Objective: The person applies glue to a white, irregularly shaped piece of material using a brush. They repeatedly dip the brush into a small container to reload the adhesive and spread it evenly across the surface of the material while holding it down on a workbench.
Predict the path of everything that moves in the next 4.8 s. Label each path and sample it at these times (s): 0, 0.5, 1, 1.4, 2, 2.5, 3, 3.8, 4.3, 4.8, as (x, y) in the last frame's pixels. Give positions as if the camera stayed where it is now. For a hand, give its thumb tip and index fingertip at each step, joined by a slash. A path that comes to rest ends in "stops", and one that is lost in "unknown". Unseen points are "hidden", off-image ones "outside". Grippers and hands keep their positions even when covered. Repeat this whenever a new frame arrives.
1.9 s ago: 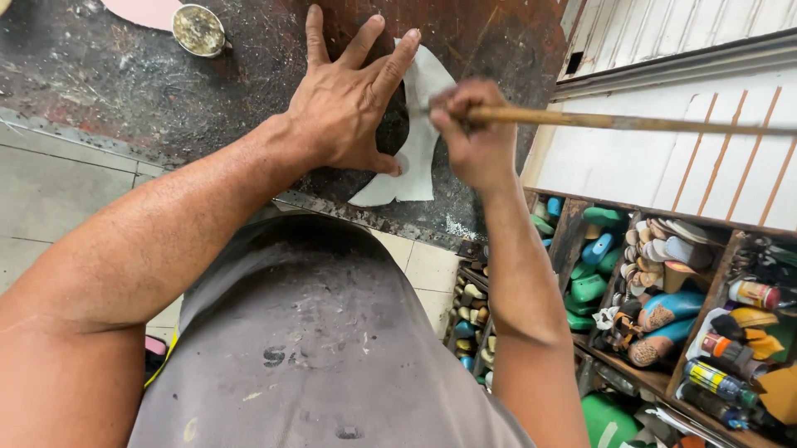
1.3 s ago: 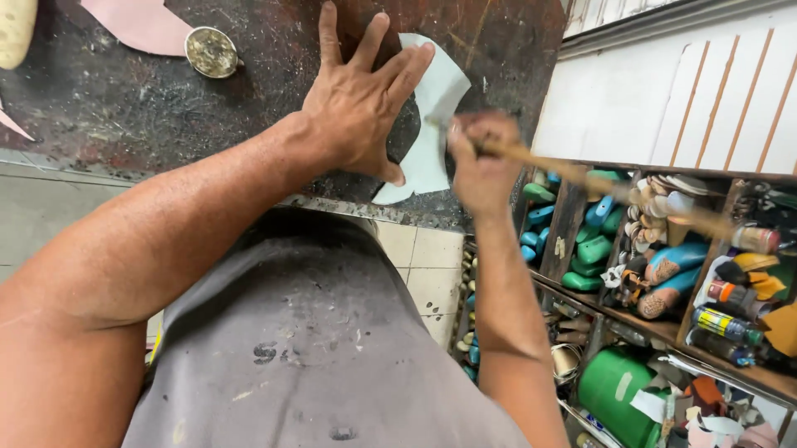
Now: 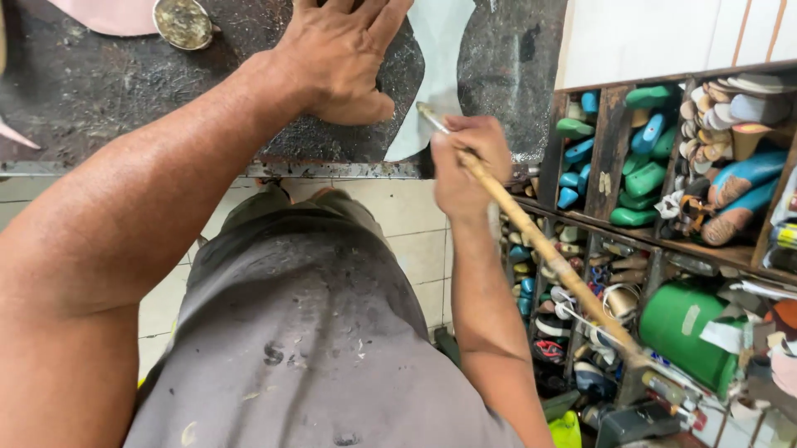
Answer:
long wooden-handled glue brush: (542, 246) (502, 231) (533, 198) (535, 189) outside outside outside outside outside outside
right hand: (437, 141)/(446, 149) (437, 124)/(444, 141) (442, 84)/(451, 108) (434, 92)/(446, 109) outside outside outside outside outside outside

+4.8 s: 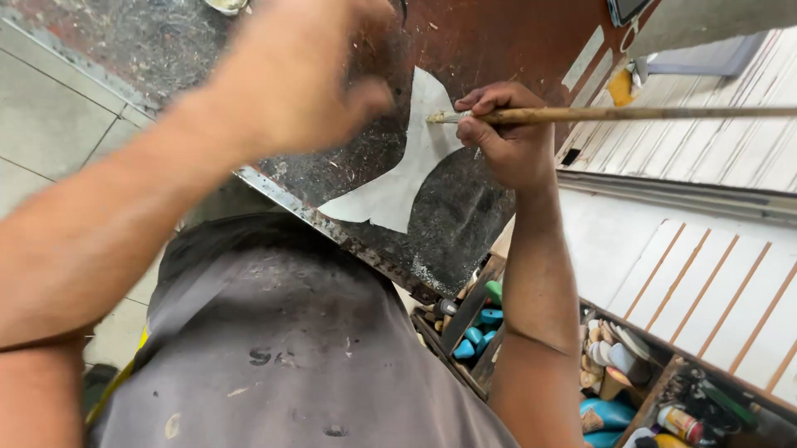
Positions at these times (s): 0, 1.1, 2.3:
long wooden-handled glue brush: (604, 115) (615, 124) (602, 143)
right hand: (459, 120)/(478, 110) (476, 126)/(492, 124) (462, 137)/(473, 144)

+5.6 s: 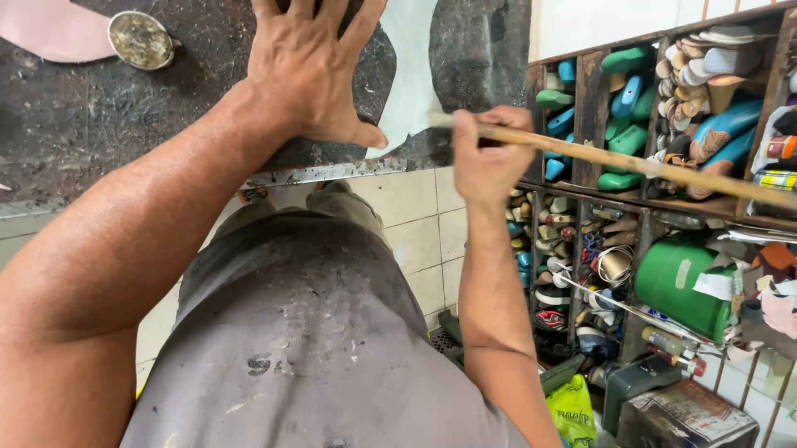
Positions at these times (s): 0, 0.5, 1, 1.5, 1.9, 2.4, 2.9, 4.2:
long wooden-handled glue brush: (610, 158) (598, 162) (589, 103) (586, 66) (578, 152) (549, 185) (592, 213) outside
right hand: (462, 111)/(483, 118) (439, 124)/(459, 131) (442, 80)/(464, 84) (426, 74)/(435, 98) (423, 91)/(437, 112) (437, 99)/(449, 117) (470, 160)/(482, 166) outside

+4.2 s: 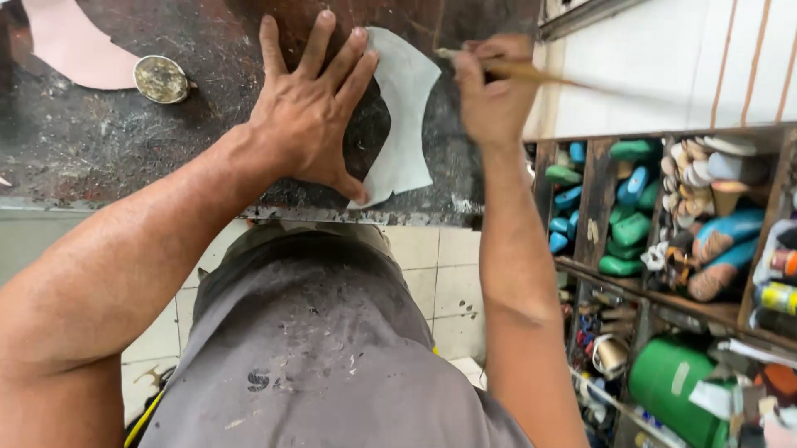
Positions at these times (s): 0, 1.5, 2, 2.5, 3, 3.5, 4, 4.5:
white curved piece of material: (405, 122) (405, 122) (405, 122) (405, 122) (477, 255) (230, 387) outside outside
long wooden-handled glue brush: (567, 82) outside (600, 77) outside (424, 7) stops
left hand: (367, 206)/(374, 50) (370, 204)/(361, 33) (369, 204)/(366, 32) (395, 209)/(376, 22) (464, 374)/(489, 179) outside/(97, 418) (58, 415)/(64, 397) outside
right hand: (459, 51)/(477, 54) (370, 7)/outside (469, 58)/(475, 61) (474, 35)/(482, 17) (487, 165)/(442, 79) (241, 343)/(256, 295) (11, 446)/outside outside

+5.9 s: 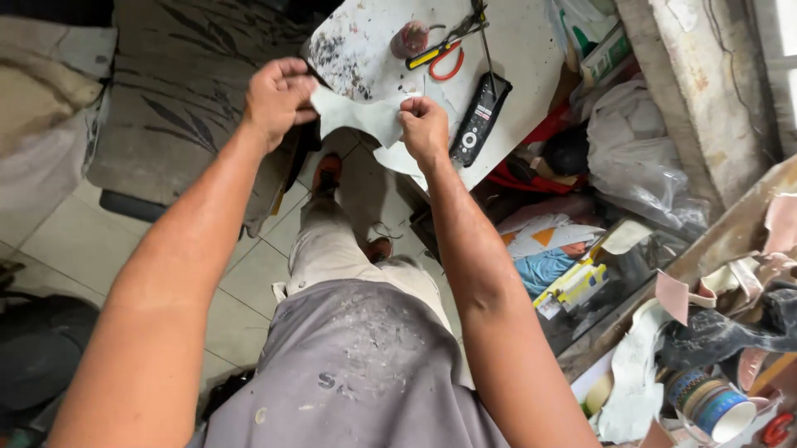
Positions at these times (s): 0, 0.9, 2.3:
white curved piece of material: (362, 116) (451, 150) hidden
left hand: (314, 84)/(306, 70) (421, 315)/(414, 303) outside
right hand: (402, 115)/(402, 109) (427, 265)/(427, 248) outside

